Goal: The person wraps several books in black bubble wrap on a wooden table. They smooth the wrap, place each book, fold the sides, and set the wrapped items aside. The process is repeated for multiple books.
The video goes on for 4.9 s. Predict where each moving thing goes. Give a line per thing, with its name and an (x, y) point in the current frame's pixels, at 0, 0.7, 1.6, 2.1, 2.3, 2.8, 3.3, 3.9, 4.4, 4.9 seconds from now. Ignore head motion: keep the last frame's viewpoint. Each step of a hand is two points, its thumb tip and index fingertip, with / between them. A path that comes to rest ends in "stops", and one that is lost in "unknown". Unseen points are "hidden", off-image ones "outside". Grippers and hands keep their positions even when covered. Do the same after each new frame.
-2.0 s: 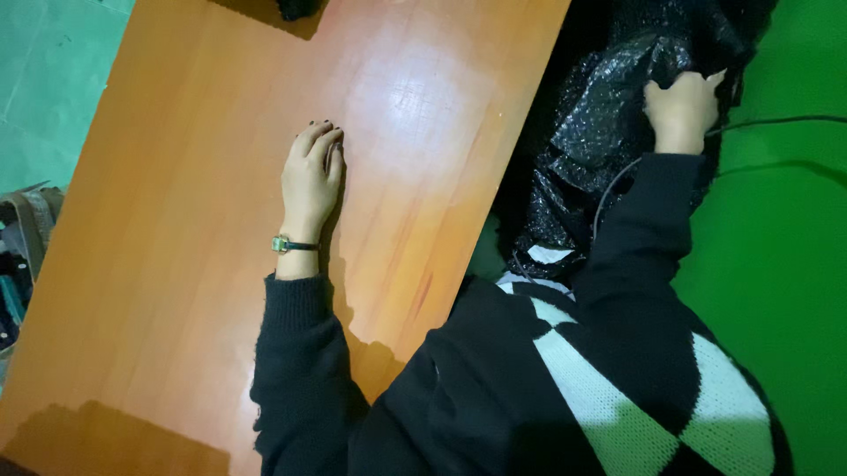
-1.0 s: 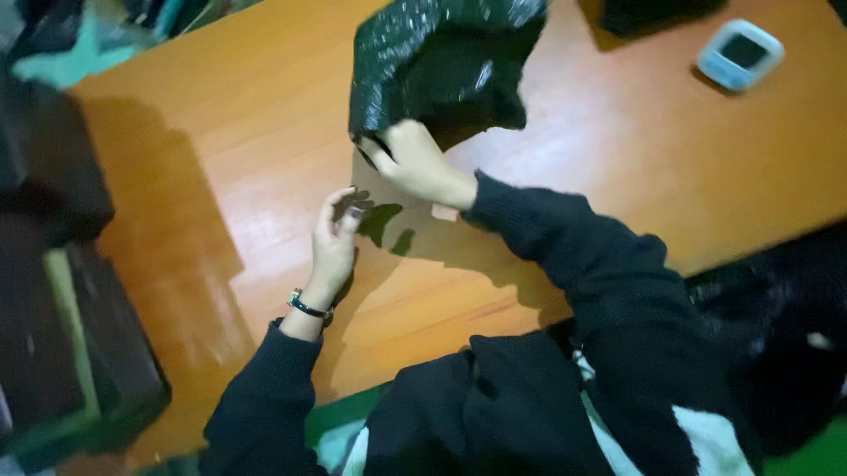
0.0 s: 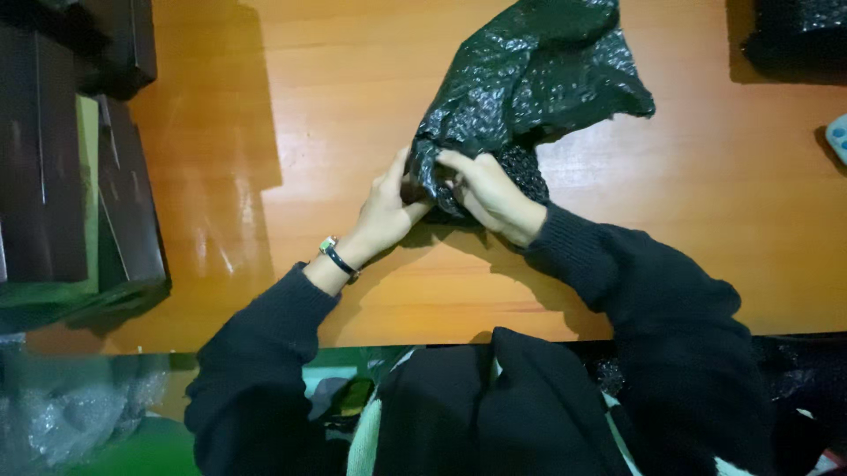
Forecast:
black bubble wrap sheet: (523, 93) (486, 127) (473, 149) (475, 160) (468, 150) (467, 145) (466, 148) (485, 152) (472, 145) (485, 137)
left hand: (430, 201)/(420, 143) (377, 191)/(381, 141) (300, 202)/(319, 165) (312, 181)/(306, 182) (307, 191)/(308, 157) (272, 170)/(252, 145) (435, 168)/(432, 151) (406, 181)/(415, 159) (447, 122)/(440, 120) (380, 107)/(369, 71)
right hand: (442, 152)/(431, 161) (595, 78)/(600, 72) (617, 222)/(622, 193) (539, 183)/(530, 139) (453, 182)/(444, 134) (450, 181)/(443, 134) (450, 184)/(447, 139) (418, 265)/(396, 246) (445, 183)/(438, 183) (559, 90)/(569, 53)

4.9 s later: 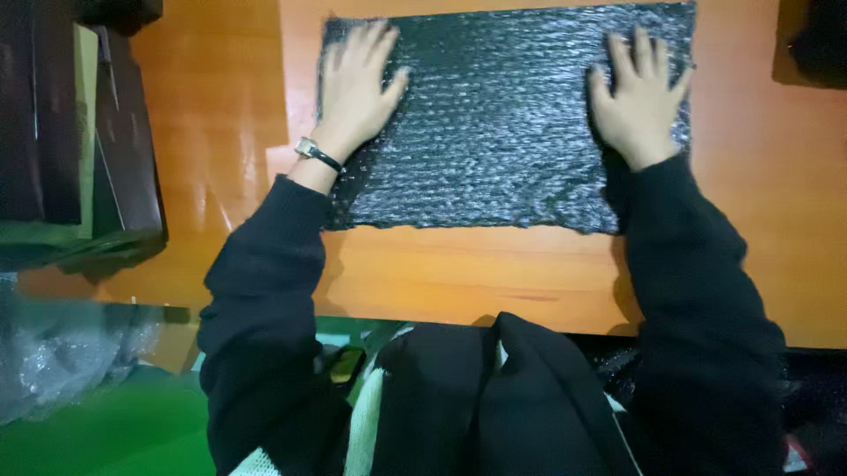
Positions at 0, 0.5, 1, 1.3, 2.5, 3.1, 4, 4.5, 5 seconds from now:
black bubble wrap sheet: (506, 122) (501, 162) (492, 178) (495, 170) (497, 166) (488, 179) (391, 147) (443, 192) (445, 206)
left hand: (400, 79)/(392, 38) (392, 109)/(385, 67) (494, 102)/(489, 60) (479, 143)/(487, 94) (383, 130)/(372, 80) (382, 128)/(390, 63) (371, 147)/(358, 91) (409, 170)/(408, 114) (347, 145)/(336, 92)
right hand: (589, 79)/(604, 40) (589, 123)/(617, 77) (509, 109)/(500, 72) (543, 104)/(546, 63) (527, 128)/(537, 71) (601, 117)/(628, 71) (597, 112)/(623, 57) (455, 169)/(466, 110) (573, 150)/(596, 100)

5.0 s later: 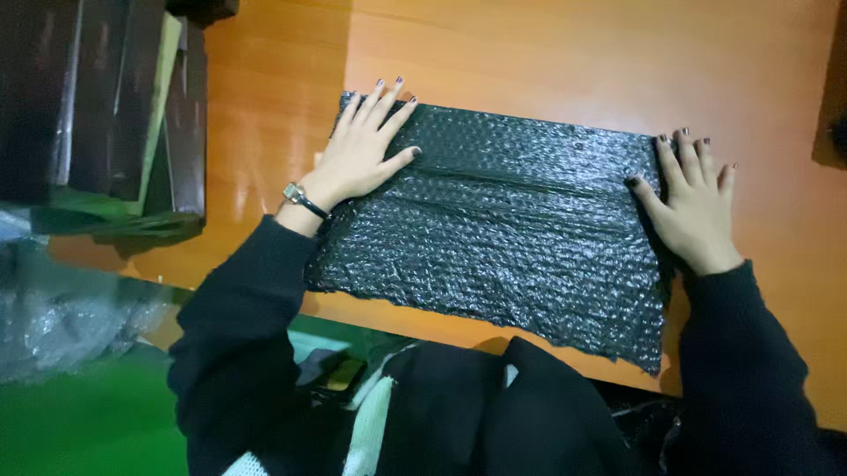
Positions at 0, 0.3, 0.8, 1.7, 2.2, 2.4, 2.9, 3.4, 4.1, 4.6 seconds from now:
black bubble wrap sheet: (500, 225) (497, 233) (464, 207) (464, 207) (464, 207) (464, 207) (464, 207) (464, 207) (464, 197) (465, 170)
green shrink-wrapped book: hidden hidden outside outside (190, 32) outside (623, 144) (544, 205) (536, 203) (541, 168)
left hand: (413, 154)/(411, 102) (403, 151)/(408, 134) (441, 149)/(435, 148) (428, 142)/(419, 150) (427, 141)/(433, 118) (415, 138)/(423, 114) (398, 133)/(404, 116) (401, 129)/(408, 111) (471, 203)/(485, 149) (475, 167)/(473, 111)
right hand: (635, 186)/(664, 140) (620, 168)/(640, 110) (222, 104)/(140, 48) (116, 91)/(32, 90) (308, 2)/outside (552, 22)/outside (734, 106)/(719, 105) (616, 143)/(608, 124) (612, 197)/(621, 156) (613, 153)/(624, 118)

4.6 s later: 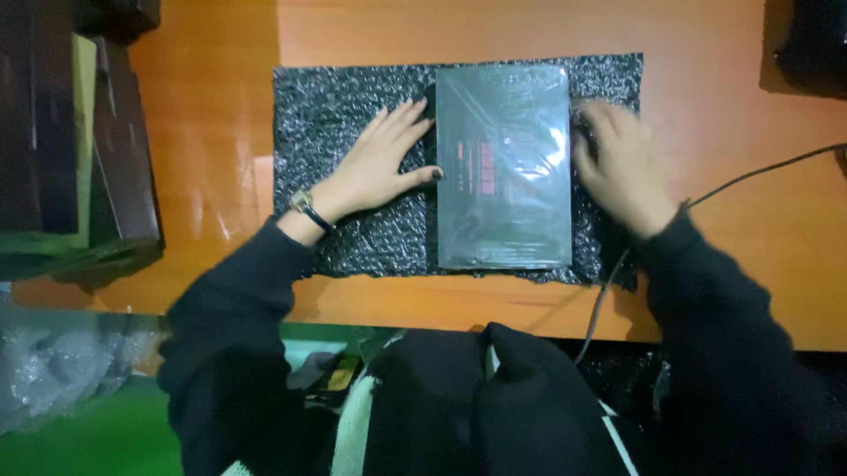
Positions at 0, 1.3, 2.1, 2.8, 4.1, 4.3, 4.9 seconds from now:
black bubble wrap sheet: (426, 178) (419, 151) (429, 160) (436, 157) (447, 176) stops
green shrink-wrapped book: (503, 168) (538, 188) (531, 178) (514, 178) (537, 164) stops
left hand: (436, 174)/(429, 116) (512, 237)/(542, 171) (446, 126)/(454, 95) (398, 165)/(403, 115) (392, 199)/(390, 144) (394, 191)/(395, 132) (460, 176)/(453, 126)
right hand: (574, 145)/(582, 108) (554, 168)/(553, 138) (580, 143)/(585, 110) (513, 228)/(515, 159) (618, 164)/(620, 125) (625, 150)/(623, 113) (610, 167)/(598, 130)

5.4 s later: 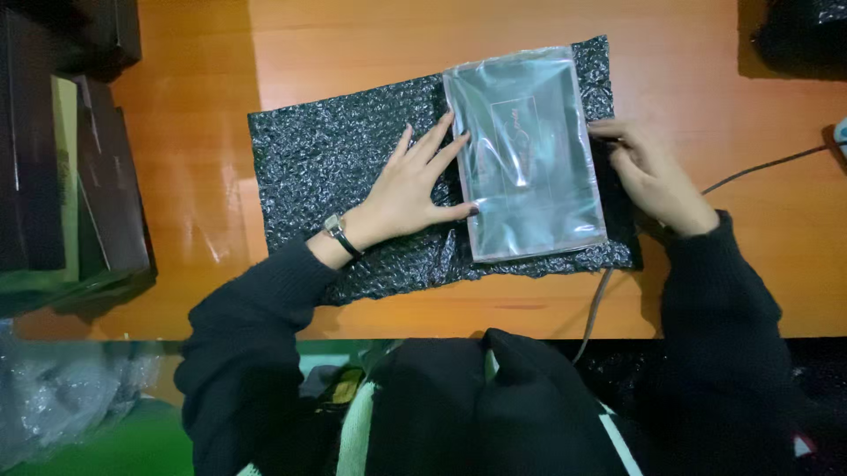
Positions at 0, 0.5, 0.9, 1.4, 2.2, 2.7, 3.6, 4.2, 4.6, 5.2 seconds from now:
black bubble wrap sheet: (437, 178) (436, 180) (419, 180) (412, 180) (404, 182) (386, 187) (372, 195) (420, 192) (427, 186) (421, 177)
green shrink-wrapped book: (524, 155) (518, 157) (513, 161) (488, 166) (475, 169) (460, 175) (424, 185) (401, 207) (402, 208) (389, 149)
left hand: (471, 214)/(465, 134) (465, 214)/(462, 140) (459, 219)/(473, 163) (439, 226)/(449, 170) (424, 230)/(434, 175) (426, 235)/(434, 179) (390, 239)/(398, 188) (448, 137)/(463, 85) (448, 133)/(462, 81) (445, 203)/(439, 161)
right hand: (614, 152)/(602, 126) (609, 168)/(624, 160) (590, 153)/(579, 129) (613, 155)/(639, 143) (621, 166)/(609, 151) (501, 195)/(501, 130) (454, 205)/(447, 134) (433, 268)/(417, 230) (461, 306)/(427, 285) (518, 152)/(506, 129)

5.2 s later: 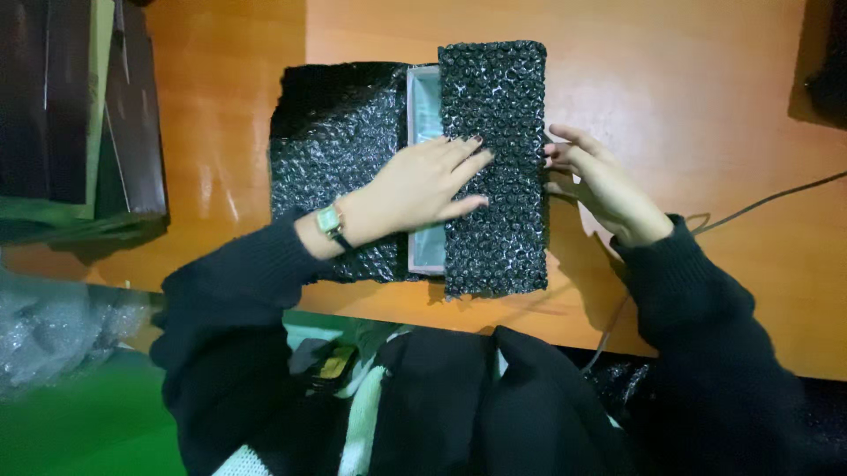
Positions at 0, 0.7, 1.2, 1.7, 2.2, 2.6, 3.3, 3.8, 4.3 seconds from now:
black bubble wrap sheet: (457, 172) (458, 170) (459, 170) (521, 172) (601, 168) (549, 171) (516, 160) stops
green shrink-wrapped book: (426, 139) (430, 170) (432, 170) (487, 172) (565, 176) hidden hidden hidden hidden
left hand: (479, 202)/(479, 159) (451, 195)/(465, 155) (446, 224)/(445, 158) (508, 231)/(505, 159) (540, 214)/(548, 144) (463, 99)/(502, 76) (473, 125)/(481, 121) (472, 135)/(431, 127) (495, 181)/(531, 145)
right hand: (559, 160)/(548, 134) (543, 162)/(486, 151) (556, 184)/(552, 159) (600, 190)/(598, 151) (684, 154)/(723, 83) (580, 167)/(614, 92) (579, 147)/(588, 122) (575, 170)/(573, 158) (492, 257)/(493, 198)

